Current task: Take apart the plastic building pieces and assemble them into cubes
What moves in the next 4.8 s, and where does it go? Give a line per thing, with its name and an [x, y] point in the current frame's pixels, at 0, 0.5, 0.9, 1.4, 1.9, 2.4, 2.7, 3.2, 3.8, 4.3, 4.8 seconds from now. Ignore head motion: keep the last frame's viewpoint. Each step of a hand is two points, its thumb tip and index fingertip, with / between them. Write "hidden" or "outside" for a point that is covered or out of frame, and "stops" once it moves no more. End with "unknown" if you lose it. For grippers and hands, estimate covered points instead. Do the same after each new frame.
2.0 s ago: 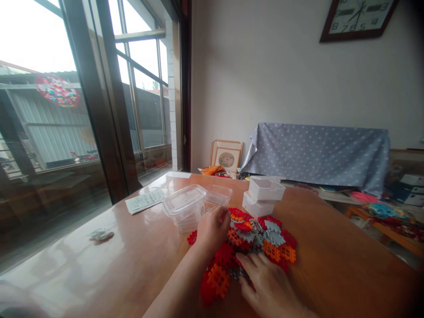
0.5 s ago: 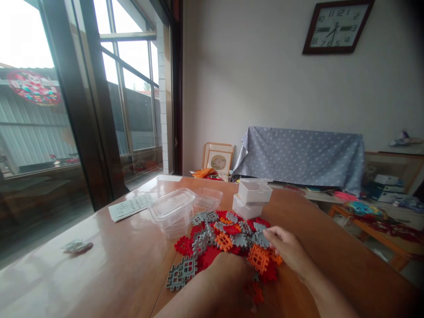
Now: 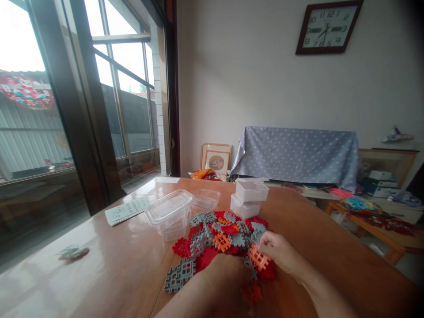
orange lattice plastic piece: [258, 256] [273, 260] [273, 260] [273, 260] [273, 260] [273, 260] [273, 260] [273, 260] [273, 260] [273, 260] [271, 266]
small grey plastic piece: [257, 236] [257, 236] [257, 236] [263, 235] [271, 227] [264, 219] hidden hidden hidden hidden hidden
left hand: [262, 316]/[251, 294] [247, 285]/[245, 285] [218, 225]/[219, 220] [237, 246]/[241, 246] [250, 272]/[248, 264] [250, 279]/[246, 270] [250, 277]/[246, 270] [252, 275]/[251, 266] [248, 271]/[245, 269] [235, 240]/[237, 243] [219, 224]/[221, 221]
right hand: [256, 245]/[263, 250] [274, 224]/[271, 226] [277, 225]/[275, 225] [260, 242]/[258, 225] [270, 231]/[267, 220] [270, 225]/[267, 219] [255, 228]/[251, 215] [262, 228]/[256, 215] [265, 229]/[262, 225] [272, 229]/[270, 232] [265, 276]/[263, 240]

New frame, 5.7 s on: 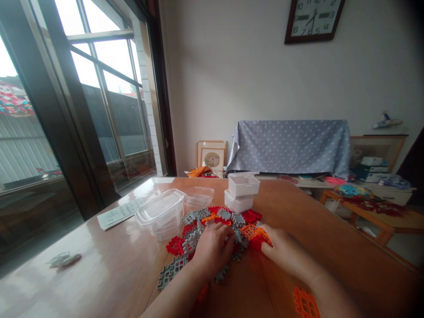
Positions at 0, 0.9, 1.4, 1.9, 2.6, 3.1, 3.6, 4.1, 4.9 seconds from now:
left hand: [232, 237]/[234, 240] [248, 267]/[249, 263] outside/[298, 309] [303, 314]/[297, 304] [246, 256]/[245, 248] [231, 277]/[229, 264] [228, 311]/[228, 289] [222, 236]/[228, 222] [219, 232]/[224, 229]

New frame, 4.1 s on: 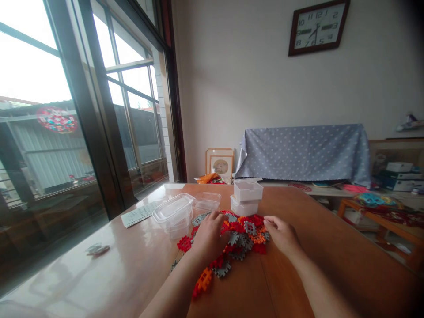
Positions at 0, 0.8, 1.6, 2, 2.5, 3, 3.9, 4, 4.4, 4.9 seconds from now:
left hand: [226, 233]/[231, 221] [223, 231]/[228, 229] [233, 245]/[230, 228] [228, 238]/[230, 228] [232, 240]/[231, 223] [233, 241]/[230, 228] [229, 237]/[228, 228] stops
right hand: [266, 222]/[263, 219] [255, 238]/[247, 225] [268, 226]/[263, 220] [261, 231]/[256, 225] [259, 228]/[260, 217] [257, 226]/[253, 223] [270, 235]/[264, 226] [269, 235]/[264, 225] [254, 216]/[256, 218] [248, 222]/[254, 224]

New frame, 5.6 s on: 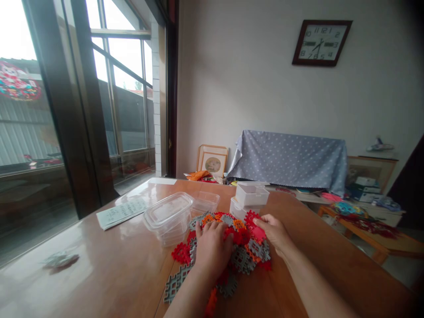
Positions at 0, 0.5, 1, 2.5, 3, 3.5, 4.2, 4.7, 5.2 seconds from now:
small red plastic piece: hidden hidden hidden hidden hidden hidden hidden [248, 244] [272, 239]
large red plastic piece: [255, 226] [232, 241] [232, 241] hidden hidden hidden hidden hidden hidden
left hand: [230, 235]/[231, 230] [213, 225]/[218, 220] [221, 229]/[224, 225] [250, 265]/[249, 244] [238, 254]/[243, 249] [222, 238]/[229, 233] [224, 261]/[231, 246] [247, 258]/[251, 233] [217, 228]/[217, 220]
right hand: [254, 218]/[259, 223] [248, 211]/[247, 217] [260, 227]/[260, 222] [256, 245]/[255, 232] [256, 245]/[253, 237] [255, 245]/[252, 244] [256, 241]/[251, 241] [253, 241]/[248, 235] [271, 236]/[270, 234]

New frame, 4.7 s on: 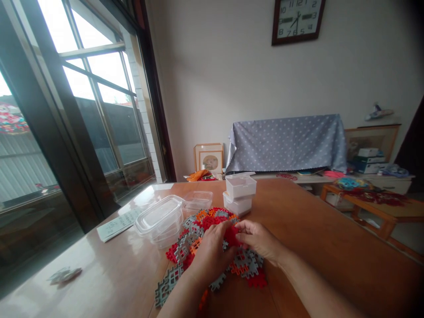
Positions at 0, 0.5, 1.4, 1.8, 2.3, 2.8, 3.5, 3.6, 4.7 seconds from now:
small red plastic piece: [233, 235] [261, 227] [259, 231] [259, 232] hidden hidden hidden hidden hidden
small red plastic piece: hidden [216, 227] [221, 225] [222, 225] [223, 225] [234, 234] [261, 230] stops
left hand: [230, 249]/[233, 225] [203, 225]/[204, 217] [218, 239]/[223, 238] [215, 242]/[220, 239] [220, 224]/[218, 226] [229, 229]/[225, 228] [216, 222]/[215, 226] [216, 222]/[214, 225] unknown
right hand: [236, 232]/[235, 227] [261, 224]/[261, 222] [260, 230]/[262, 228] [259, 222]/[260, 223] [250, 222]/[247, 215] [240, 240]/[234, 221] [263, 236]/[261, 222] [264, 236]/[261, 222] [259, 228]/[255, 219]

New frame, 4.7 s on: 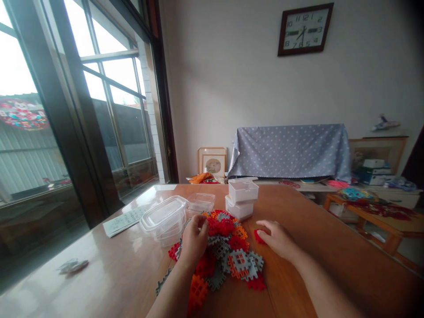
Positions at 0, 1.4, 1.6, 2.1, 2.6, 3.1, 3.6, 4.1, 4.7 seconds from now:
right hand: [259, 232]/[256, 223] [241, 242]/[236, 230] [240, 242]/[235, 229] [238, 247]/[232, 229] [239, 234]/[235, 229] [236, 236]/[233, 233] [234, 243]/[228, 232] [236, 246]/[228, 234] [237, 248]/[229, 233]

